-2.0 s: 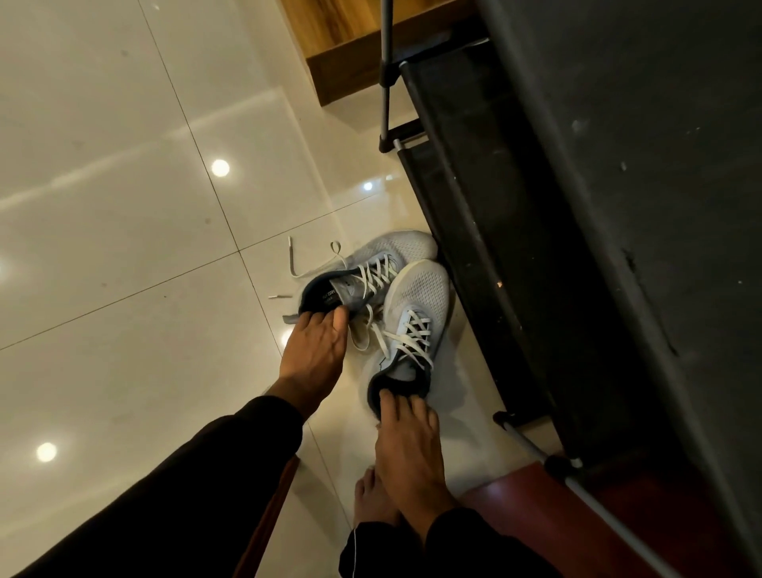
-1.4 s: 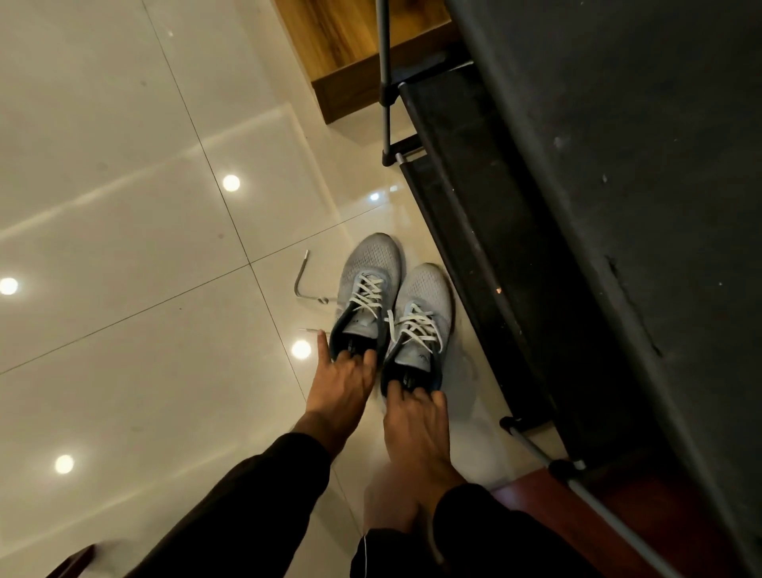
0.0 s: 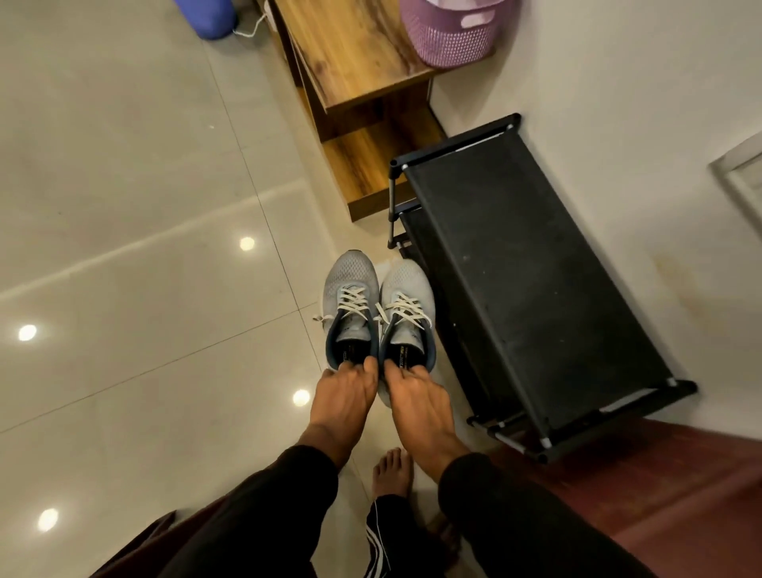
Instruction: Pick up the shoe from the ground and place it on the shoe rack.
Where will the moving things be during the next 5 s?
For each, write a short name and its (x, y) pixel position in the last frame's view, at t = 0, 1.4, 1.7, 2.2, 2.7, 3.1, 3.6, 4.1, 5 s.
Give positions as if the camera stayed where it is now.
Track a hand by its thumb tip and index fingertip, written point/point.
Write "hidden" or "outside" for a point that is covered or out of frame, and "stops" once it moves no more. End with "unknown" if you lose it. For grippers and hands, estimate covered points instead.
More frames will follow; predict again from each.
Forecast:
grey sneaker with white laces: (351, 316) outside outside outside outside outside outside outside outside
grey sneaker with white laces: (407, 322) outside outside outside outside outside outside outside outside
left hand: (358, 385)/(369, 362) outside outside outside outside outside outside outside outside
right hand: (392, 385)/(384, 360) outside outside outside outside outside outside outside outside

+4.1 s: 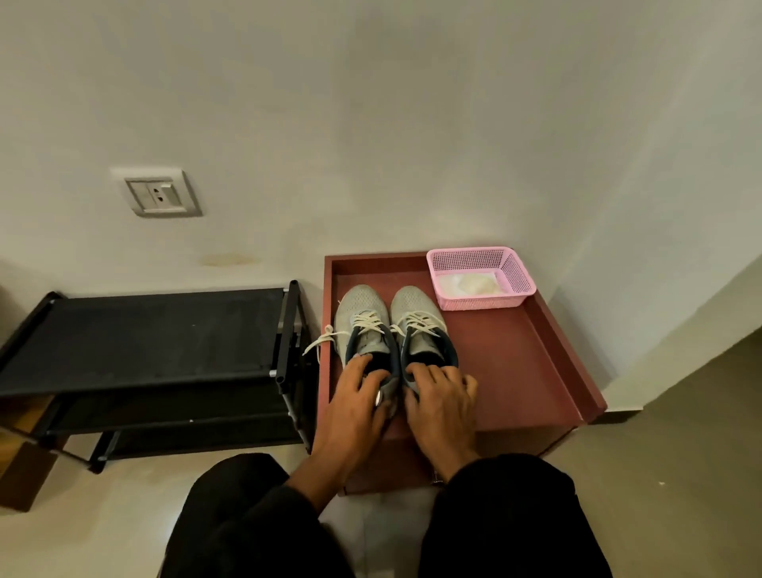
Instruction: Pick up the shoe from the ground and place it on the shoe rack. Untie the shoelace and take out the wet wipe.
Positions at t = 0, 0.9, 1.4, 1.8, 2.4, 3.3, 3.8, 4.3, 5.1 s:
grey sneaker with white laces: (364, 340) (368, 339) (389, 342) (390, 348) (388, 364) (385, 366) (391, 365) (392, 367) (399, 363)
grey sneaker with white laces: (421, 336) (444, 334) (481, 338) (495, 346) stops
left hand: (388, 397)/(386, 372) (396, 399)/(388, 380) (420, 393)/(417, 383) (384, 353)/(372, 340) (374, 333)/(381, 333) (363, 360)/(361, 360) (369, 327)/(380, 339) (358, 313)/(375, 324) (395, 319)/(402, 310)
right hand: (406, 389)/(408, 374) (451, 362)/(459, 336) (500, 359)/(510, 333) (417, 346)/(425, 333) (406, 338)/(404, 337) (391, 347)/(388, 336) (410, 297)/(405, 274) (394, 306)/(381, 307) (396, 242)/(386, 220)

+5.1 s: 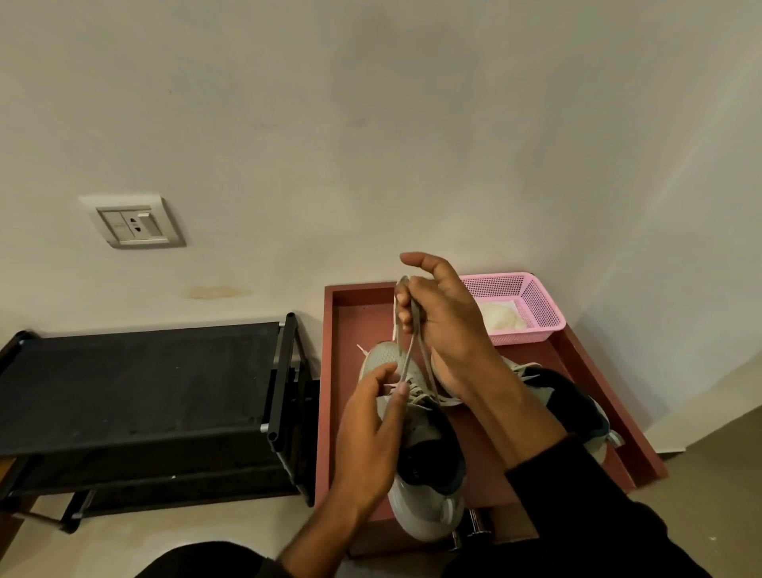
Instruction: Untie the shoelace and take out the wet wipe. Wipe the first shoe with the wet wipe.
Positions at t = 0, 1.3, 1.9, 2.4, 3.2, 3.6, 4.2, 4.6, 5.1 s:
grey sneaker with white laces: (417, 435) (408, 432) (396, 427) (397, 438) stops
white wet wipe: (498, 316) (498, 316) (498, 316) (498, 316) (500, 316) (497, 292) (437, 324) (422, 378) (418, 398)
left hand: (410, 378)/(418, 366) (298, 393)/(273, 410) (393, 402)/(388, 411) (457, 318)/(450, 317) (487, 311)/(475, 297) (481, 287)/(480, 291) (413, 325)/(413, 317) (405, 365)/(410, 366) (413, 372)/(405, 364)
right hand: (409, 284)/(397, 258) (434, 420)/(421, 389) (415, 397)/(418, 378) (494, 308)/(495, 300) (507, 313)/(510, 305) (514, 290)/(514, 294) (454, 338)/(449, 332) (441, 370)/(433, 363) (428, 379)/(434, 361)

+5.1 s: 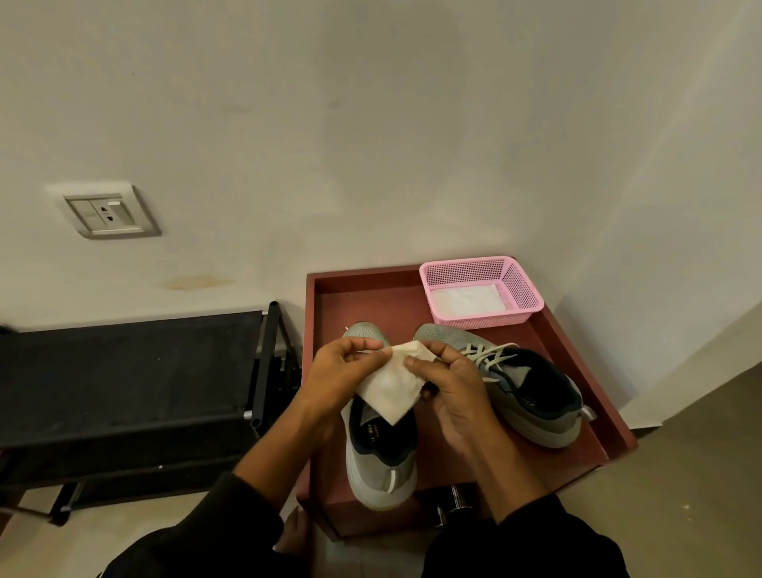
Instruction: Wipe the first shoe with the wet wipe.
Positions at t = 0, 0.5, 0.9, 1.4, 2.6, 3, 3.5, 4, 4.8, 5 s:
grey sneaker with white laces: (380, 427) (380, 427) (380, 427) (380, 427) (372, 391) (365, 392) (367, 367) (370, 376) (363, 382) (365, 390)
white wet wipe: (395, 380) (405, 362) (405, 376) (399, 362) (420, 362) (389, 374) (347, 409) (353, 415) (360, 395) (367, 381)
left hand: (389, 355)/(383, 348) (388, 358)/(392, 350) (375, 361)/(397, 358) (404, 361)/(396, 345) (367, 438)/(375, 417) (330, 431)/(337, 411) (323, 418)/(340, 392) (313, 422)/(335, 400) (315, 416)/(338, 395) (317, 415)/(340, 396)
right hand: (406, 362)/(412, 344) (403, 360)/(399, 345) (415, 355)/(395, 357) (406, 365)/(409, 330) (419, 358)/(418, 347) (385, 372)/(385, 354) (360, 420)/(338, 389) (366, 420)/(342, 394) (368, 406)/(349, 382) (373, 387)/(356, 363)

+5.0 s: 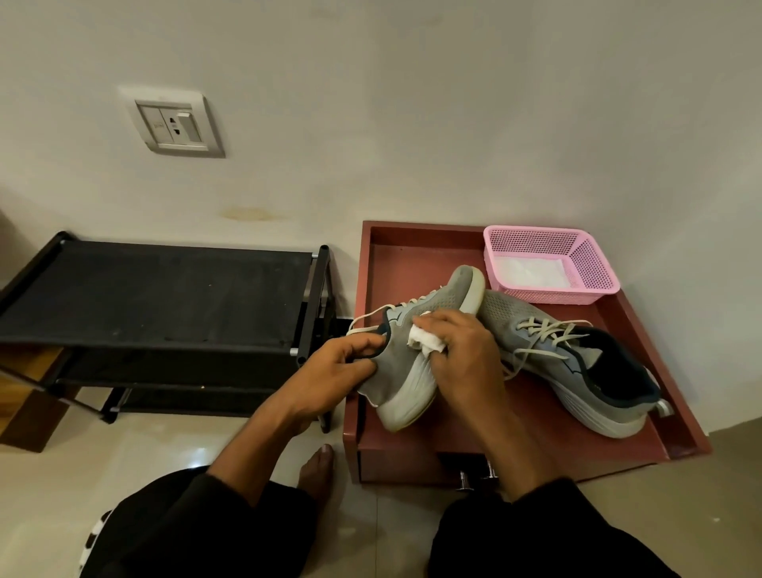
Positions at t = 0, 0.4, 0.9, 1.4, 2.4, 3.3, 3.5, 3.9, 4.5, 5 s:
white wet wipe: (426, 336) (432, 331) (434, 347) (413, 388) (437, 349) (413, 397) (434, 357) (403, 390) (418, 376) (445, 337)
left hand: (374, 361)/(401, 345) (370, 356)/(398, 339) (375, 340)/(398, 330) (392, 325)/(392, 353) (387, 322)/(392, 350) (385, 321)/(389, 353) (385, 321)/(384, 356) (385, 318)/(373, 360) stops
right hand: (432, 343)/(417, 315) (440, 339)/(427, 314) (434, 358)/(417, 335) (419, 390)/(394, 370) (430, 349)/(421, 336) (420, 385)/(399, 370) (422, 364)/(406, 353) (394, 386)/(383, 384) (417, 368)/(401, 359) (443, 340)/(430, 322)

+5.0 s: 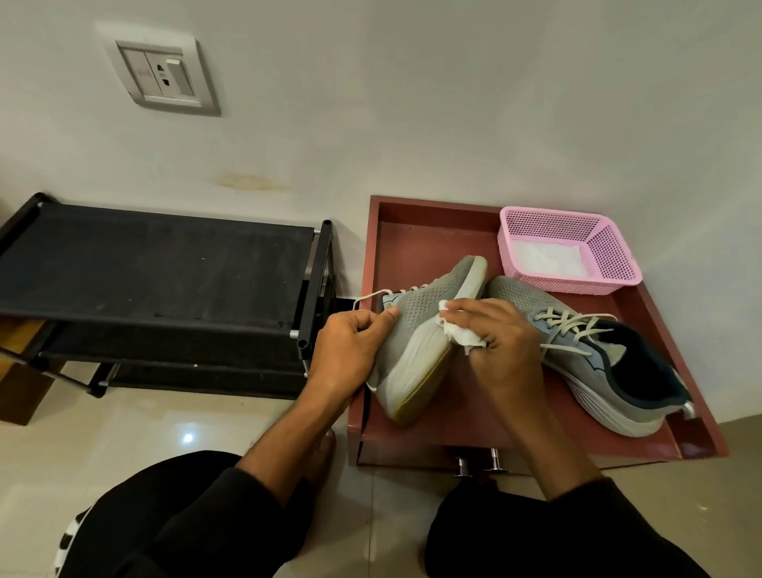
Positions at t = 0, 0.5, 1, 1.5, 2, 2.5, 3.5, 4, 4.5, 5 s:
white wet wipe: (461, 327) (435, 367) (466, 332) (489, 304) (496, 303) (500, 298) (415, 413) (401, 352) (486, 280) (436, 305)
left hand: (396, 306)/(382, 349) (414, 317)/(407, 321) (406, 312)/(403, 325) (414, 317)/(406, 326) (410, 321)/(407, 326) (410, 322)/(409, 322) (401, 305)/(393, 340) (397, 297)/(395, 334) (396, 296)/(396, 332) (407, 340)/(434, 320)
right hand: (458, 329)/(445, 309) (454, 359)/(433, 337) (477, 334)/(459, 312) (496, 317)/(479, 292) (498, 309)/(482, 288) (500, 312)/(484, 286) (419, 397)/(397, 377) (426, 360)/(399, 333) (481, 288)/(478, 264) (452, 305)/(437, 284)

